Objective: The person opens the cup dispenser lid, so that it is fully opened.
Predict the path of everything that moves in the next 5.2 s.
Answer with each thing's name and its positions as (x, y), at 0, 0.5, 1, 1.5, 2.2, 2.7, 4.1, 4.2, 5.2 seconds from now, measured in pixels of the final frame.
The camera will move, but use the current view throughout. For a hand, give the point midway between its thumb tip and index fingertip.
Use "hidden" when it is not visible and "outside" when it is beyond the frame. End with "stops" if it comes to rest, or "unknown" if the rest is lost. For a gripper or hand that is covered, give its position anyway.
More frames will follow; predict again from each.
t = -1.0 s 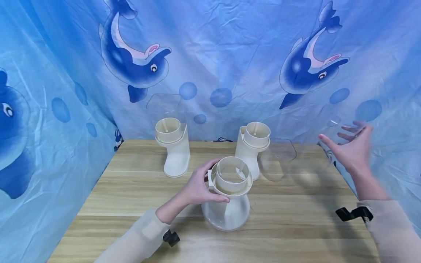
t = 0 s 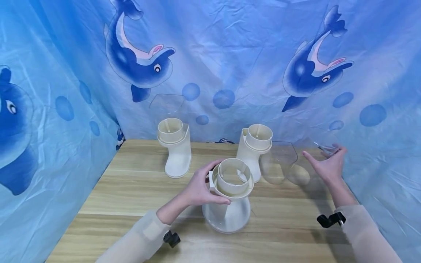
cream cup dispenser with round base: (230, 194) (230, 194) (230, 194) (228, 192) (226, 189) (224, 188) (223, 183) (224, 183) (220, 162)
left hand: (225, 182) (225, 182) (224, 179) (223, 179) (211, 173) (211, 169) (225, 158) (225, 159) (221, 137)
right hand: (319, 146) (328, 131) (311, 137) stops

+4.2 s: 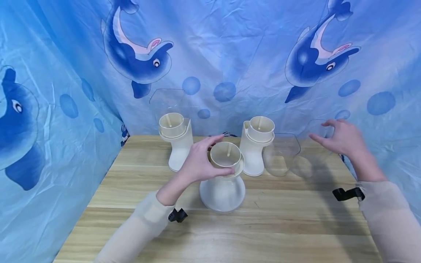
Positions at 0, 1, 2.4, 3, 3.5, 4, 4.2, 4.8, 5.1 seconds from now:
cream cup dispenser with round base: (224, 177) (220, 156) (218, 143) stops
left hand: (226, 153) (221, 131) (219, 119) (155, 115) (155, 123) (156, 124) (156, 122) (160, 119) (159, 117)
right hand: (316, 130) (316, 130) (316, 130) (314, 120) (262, 86) (194, 92) (180, 97) (170, 106) (172, 102)

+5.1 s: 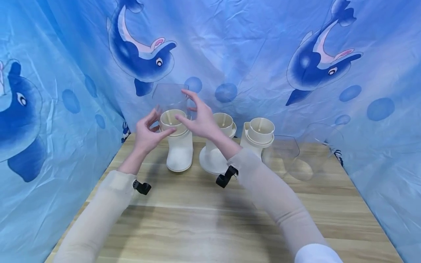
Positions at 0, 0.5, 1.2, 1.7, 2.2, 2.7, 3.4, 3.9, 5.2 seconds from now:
cream cup dispenser with oblong base: (178, 141) (186, 151) (220, 174) (236, 185) (237, 191) (237, 193) (238, 193) (239, 191) (239, 188)
clear D-shaped dispenser cover: (170, 105) (180, 109) (224, 132) (246, 143) (248, 152) (246, 154) (247, 155) (248, 154) (246, 150)
left hand: (161, 116) (168, 125) (206, 148) (227, 159) (229, 168) (228, 170) (225, 164) (227, 162) (223, 155)
right hand: (173, 102) (185, 107) (236, 133) (260, 148) (261, 158) (259, 161) (260, 162) (262, 155) (264, 142)

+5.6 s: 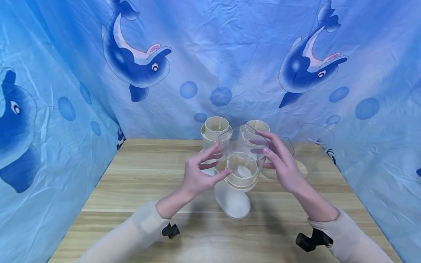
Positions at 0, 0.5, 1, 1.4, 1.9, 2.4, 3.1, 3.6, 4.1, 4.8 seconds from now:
left hand: (221, 158) (223, 160) (226, 160) (229, 161) (232, 159) (230, 158) (228, 162) (230, 167) (231, 168) (229, 170)
right hand: (257, 141) (257, 141) (259, 139) (263, 137) (262, 141) (262, 142) (263, 143) (265, 139) (233, 133) (226, 148)

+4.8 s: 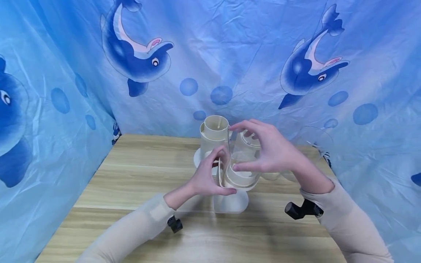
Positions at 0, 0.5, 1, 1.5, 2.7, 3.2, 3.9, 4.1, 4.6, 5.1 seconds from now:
right hand: (228, 149) (228, 147) (227, 146) (227, 146) (246, 158) (242, 159) (245, 159) (245, 158) (245, 161) (247, 154)

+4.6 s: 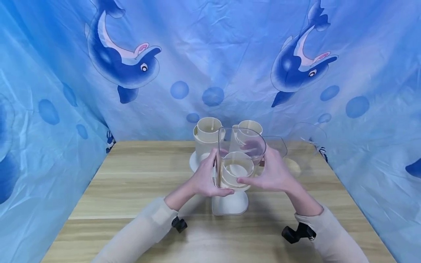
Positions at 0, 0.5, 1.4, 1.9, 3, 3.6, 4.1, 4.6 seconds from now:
cream cup dispenser with oblong base: (233, 185) (233, 184) (233, 185) (233, 185) (232, 190) (229, 192) stops
clear D-shaped dispenser cover: (240, 151) (241, 150) (244, 148) (251, 148) (320, 143) (336, 155) (347, 163) (330, 170)
left hand: (227, 174) (227, 175) (227, 176) (228, 175) (237, 170) (235, 172) (234, 172) (231, 173)
right hand: (238, 162) (239, 155) (233, 144) (242, 140) (324, 120) unknown

